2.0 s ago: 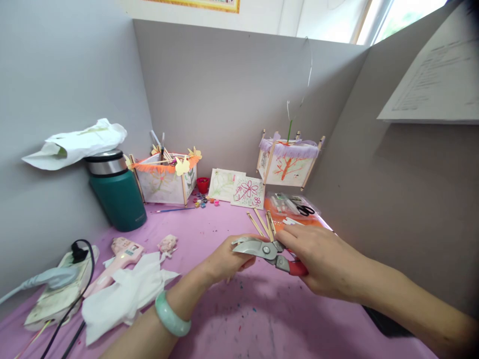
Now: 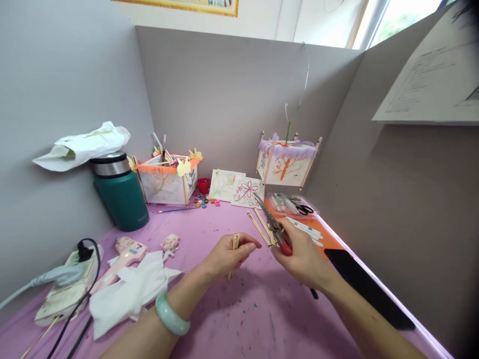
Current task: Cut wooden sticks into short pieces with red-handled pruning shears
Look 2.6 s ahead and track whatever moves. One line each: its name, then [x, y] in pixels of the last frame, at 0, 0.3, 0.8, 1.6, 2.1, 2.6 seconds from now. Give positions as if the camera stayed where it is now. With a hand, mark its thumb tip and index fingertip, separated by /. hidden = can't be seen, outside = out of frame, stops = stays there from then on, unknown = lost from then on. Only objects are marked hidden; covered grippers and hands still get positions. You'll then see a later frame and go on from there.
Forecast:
red-handled pruning shears: [277, 232] [271, 241] [272, 244] [202, 231] [213, 217] [217, 216]
bundle of short wooden sticks: [234, 251] [221, 223] [184, 262] [156, 299] [163, 301] [160, 303]
crumpled pink-stained tissue: [170, 243] [170, 243] [170, 243] [170, 243] [170, 243] [175, 227]
left hand: [258, 245]/[260, 248] [238, 236]/[235, 231] [194, 268]/[203, 257] [148, 307]/[157, 299] [143, 309]/[160, 296] [137, 312]/[157, 288]
right hand: [278, 248]/[273, 236] [269, 254]/[267, 242] [273, 261]/[269, 243] [199, 247]/[208, 229] [210, 228]/[217, 216] [174, 227]/[175, 229]

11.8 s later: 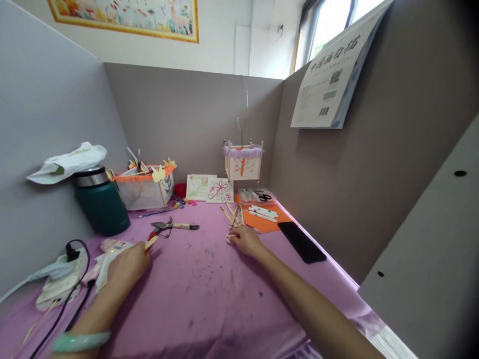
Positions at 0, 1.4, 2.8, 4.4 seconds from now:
right hand: [237, 232]/[234, 233] [241, 231]/[240, 232] [247, 229]/[247, 231] outside

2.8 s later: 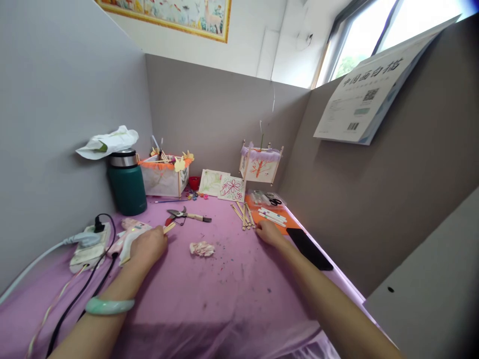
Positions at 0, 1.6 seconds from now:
right hand: [258, 229]/[257, 231] outside/[141, 348]

